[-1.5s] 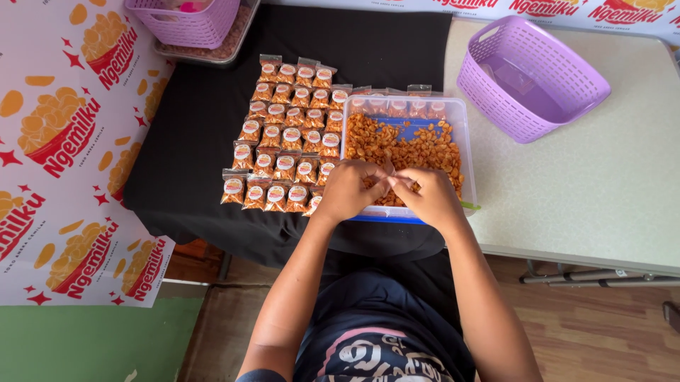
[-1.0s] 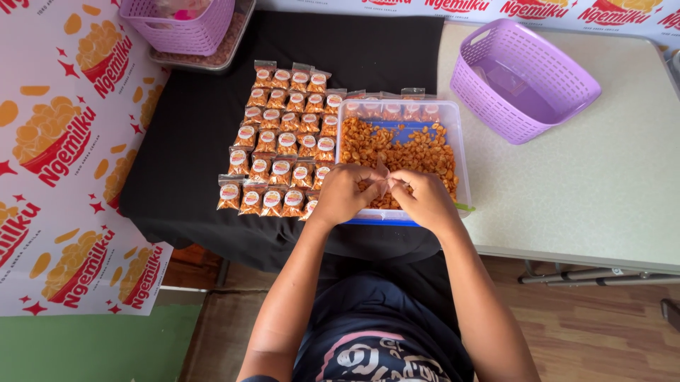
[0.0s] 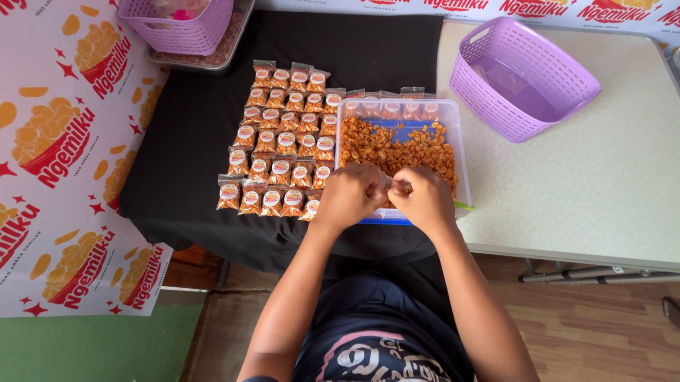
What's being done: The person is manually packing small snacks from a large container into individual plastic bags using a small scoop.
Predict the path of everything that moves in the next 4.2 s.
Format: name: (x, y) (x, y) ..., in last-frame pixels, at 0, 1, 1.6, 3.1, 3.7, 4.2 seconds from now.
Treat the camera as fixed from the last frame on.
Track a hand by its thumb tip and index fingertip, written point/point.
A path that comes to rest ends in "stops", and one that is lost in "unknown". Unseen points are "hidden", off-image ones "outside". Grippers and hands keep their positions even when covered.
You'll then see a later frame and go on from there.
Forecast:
small clear plastic bag with round label: (385, 185) (373, 173) (378, 171) (383, 174) (388, 169) (390, 166)
left hand: (381, 189)/(373, 191) (381, 188)/(374, 190) (385, 191)/(376, 180) (386, 193)/(394, 158) (387, 189)/(392, 149) (384, 183)/(387, 146)
right hand: (395, 184)/(397, 185) (391, 183)/(392, 185) (396, 179)/(398, 184) (389, 181)/(388, 179) (400, 169)/(400, 175) (408, 166)/(409, 171)

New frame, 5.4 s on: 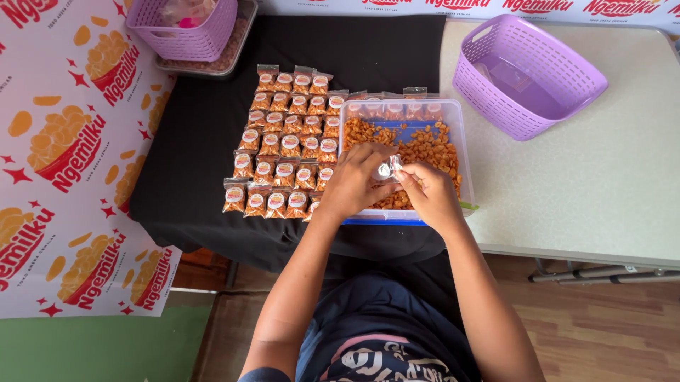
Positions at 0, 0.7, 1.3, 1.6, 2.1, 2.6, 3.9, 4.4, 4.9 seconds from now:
small green plastic scoop: (465, 205) (465, 205) (465, 205) (465, 205) (465, 205) (445, 193) (402, 180) (413, 168) (388, 149)
right hand: (400, 172)/(395, 177) (402, 174)/(396, 172) (398, 176)/(394, 172) (396, 176)/(396, 167) (454, 182)/(465, 170) (467, 197)/(474, 186) (421, 177)/(416, 175) (448, 167)/(447, 167) (437, 156)/(434, 155)

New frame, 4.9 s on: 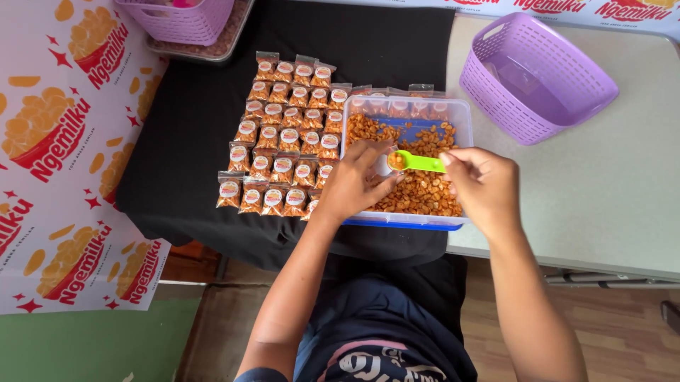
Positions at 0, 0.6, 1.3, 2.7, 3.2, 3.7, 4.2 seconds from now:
small green plastic scoop: (416, 162) (396, 168) (399, 172) (432, 165) (446, 170) (422, 170) (424, 172)
right hand: (446, 159)/(443, 158) (405, 166)/(397, 163) (417, 171)/(400, 171) (453, 165)/(433, 163) (453, 165)/(453, 164) (429, 163)/(426, 164) (436, 164)/(432, 163)

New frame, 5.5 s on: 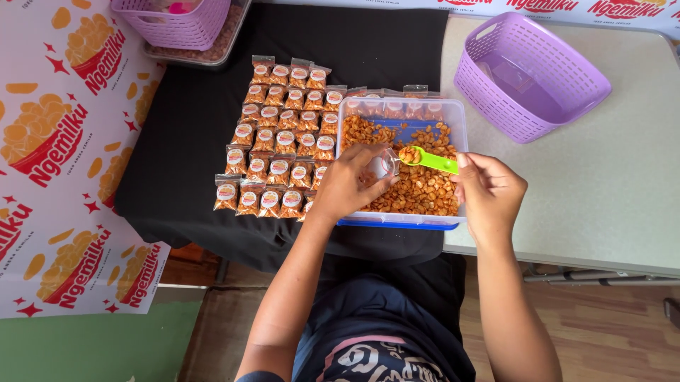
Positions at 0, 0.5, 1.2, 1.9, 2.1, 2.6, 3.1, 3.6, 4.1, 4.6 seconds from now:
small clear plastic bag with round label: (381, 166) (378, 167) (375, 167) (373, 167) (374, 167) (368, 162) (357, 150) (357, 150) (364, 151) (366, 154)
small green plastic scoop: (429, 160) (408, 163) (383, 166) (378, 164) (381, 163) (430, 143) (412, 168) (412, 172) (402, 173) (401, 176)
left hand: (391, 182)/(387, 146) (392, 183)/(387, 149) (391, 181)/(386, 148) (389, 179)/(385, 145) (388, 178)/(386, 142) (387, 173)/(375, 136) (357, 151)/(360, 131) (365, 158)/(360, 131) (375, 161)/(368, 132) (379, 164)/(373, 136)
right hand: (462, 158)/(461, 154) (429, 159)/(429, 153) (392, 161)/(388, 154) (394, 167)/(377, 160) (400, 165)/(383, 159) (454, 150)/(453, 147) (431, 163)/(430, 156) (429, 166)/(432, 156) (419, 173)/(415, 167) (418, 175)/(413, 169)

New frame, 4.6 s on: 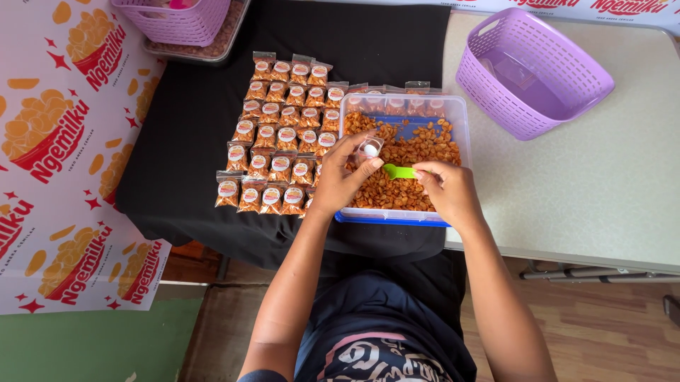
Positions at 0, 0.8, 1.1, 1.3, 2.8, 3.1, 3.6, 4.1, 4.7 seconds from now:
small green plastic scoop: (402, 172) (401, 174) (403, 176) (400, 177) (397, 178) (396, 180) (417, 154) (405, 149) (389, 158)
left hand: (381, 160)/(374, 132) (383, 161)/(375, 130) (382, 161)/(373, 130) (383, 161)/(373, 130) (383, 162)/(374, 131) (385, 163)/(375, 133) (387, 170)/(376, 136) (391, 171)/(378, 139) (391, 175)/(381, 136)
right hand: (419, 171)/(414, 166) (419, 172)/(414, 167) (422, 171)/(417, 166) (416, 175)/(412, 170) (414, 176)/(410, 170) (416, 176)/(412, 169) (450, 156)/(444, 149) (433, 152)/(427, 145) (406, 161)/(392, 147)

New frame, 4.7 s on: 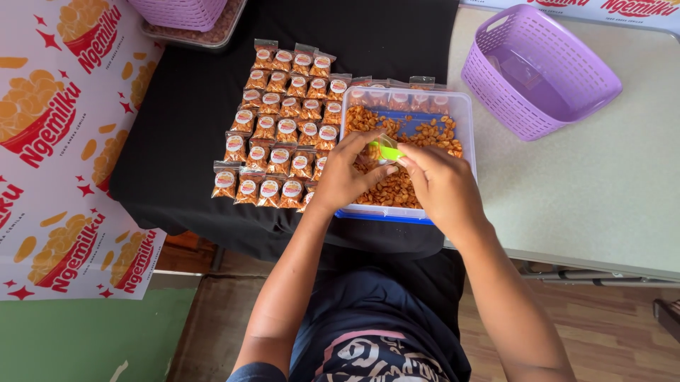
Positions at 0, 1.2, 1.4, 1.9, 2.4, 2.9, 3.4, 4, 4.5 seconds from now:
small green plastic scoop: (392, 154) (390, 159) (387, 162) (420, 153) (431, 149) (410, 146) (410, 154) (409, 156) (412, 151)
right hand: (410, 158)/(396, 143) (417, 160)/(401, 159) (411, 163)/(396, 163) (454, 159)/(443, 152) (447, 148)/(443, 143) (426, 145)/(419, 142) (430, 149)/(426, 145) (430, 150)/(426, 145) (435, 144)/(431, 140)

